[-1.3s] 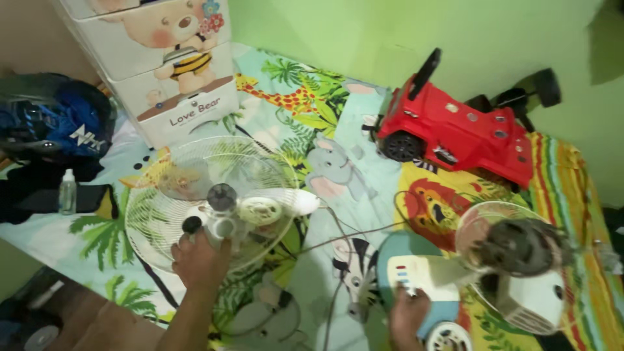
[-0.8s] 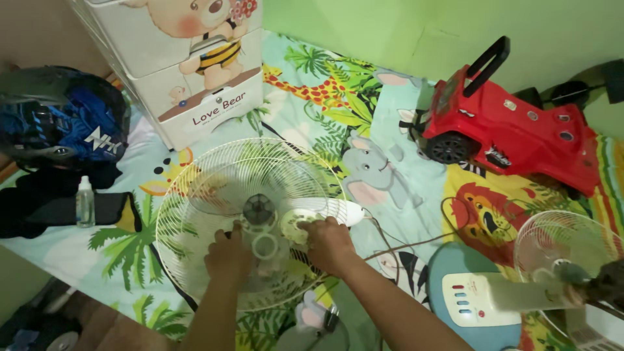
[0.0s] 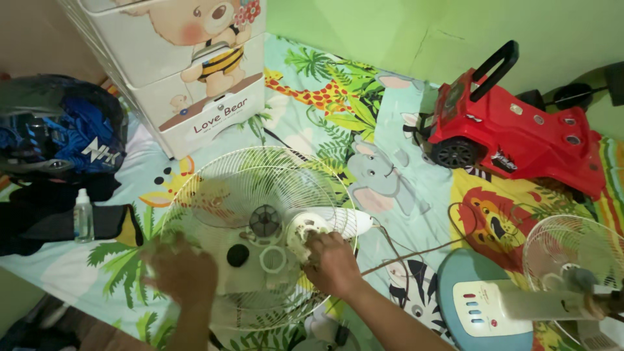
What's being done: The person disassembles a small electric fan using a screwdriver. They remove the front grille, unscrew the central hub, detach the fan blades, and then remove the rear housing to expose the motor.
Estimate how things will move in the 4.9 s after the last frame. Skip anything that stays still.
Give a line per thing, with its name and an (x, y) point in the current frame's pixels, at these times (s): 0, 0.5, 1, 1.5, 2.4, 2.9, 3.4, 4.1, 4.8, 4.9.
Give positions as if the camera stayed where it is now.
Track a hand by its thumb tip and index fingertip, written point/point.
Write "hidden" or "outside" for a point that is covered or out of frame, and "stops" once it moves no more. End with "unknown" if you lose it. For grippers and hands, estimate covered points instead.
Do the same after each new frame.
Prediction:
large white wire fan grille: (259, 234) (260, 239) (395, 202) (420, 203) (357, 165) stops
white fan body with motor housing: (297, 226) (297, 226) (297, 226) (297, 226) (297, 226) (297, 226) (289, 234) (302, 265) (365, 258) (365, 256)
black round blade cap: (238, 255) (240, 256) (362, 206) (389, 198) (327, 164) stops
white plastic lock ring: (273, 259) (282, 260) (401, 226) (417, 220) (349, 180) stops
white round vented motor plate: (308, 234) (316, 232) (439, 224) (461, 231) (385, 184) stops
left hand: (204, 255)/(174, 237) (182, 272)/(179, 261) (317, 198)/(314, 190) (327, 227)/(310, 210) (277, 254)/(248, 219) (296, 247)/(275, 210) (265, 267)/(211, 237) (276, 300)/(220, 262) (390, 320)/(405, 283) (389, 306)/(399, 279)
right hand: (310, 268)/(308, 244) (347, 263)/(343, 256) (458, 269)/(451, 263) (465, 275)/(459, 267) (386, 214)/(383, 212) (324, 227)/(346, 196) (316, 258)/(315, 215) (358, 278)/(367, 261) (438, 315)/(430, 250) (449, 315)/(442, 269)

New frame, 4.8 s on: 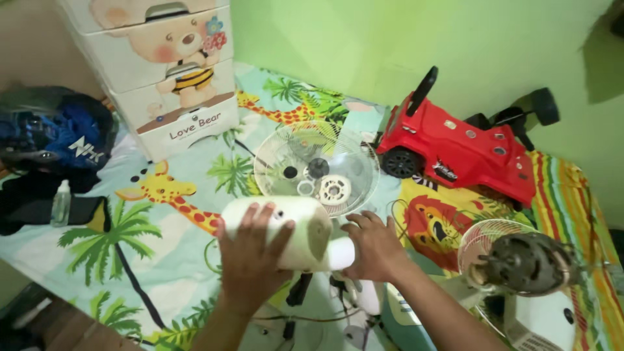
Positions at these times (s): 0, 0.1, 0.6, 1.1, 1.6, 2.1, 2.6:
white fan body with motor housing: (307, 244) (305, 241) (299, 260) (303, 300) (314, 317) stops
left hand: (296, 269)/(291, 222) (294, 256)/(281, 214) (281, 270)/(235, 231) (294, 310)/(252, 267) (304, 327)/(276, 273) (308, 317)/(270, 276) (309, 314)/(272, 274)
right hand: (347, 275)/(342, 220) (352, 271)/(349, 234) (341, 280)/(342, 258) (346, 316)/(345, 300) (342, 333)/(345, 294) outside/(425, 343) outside

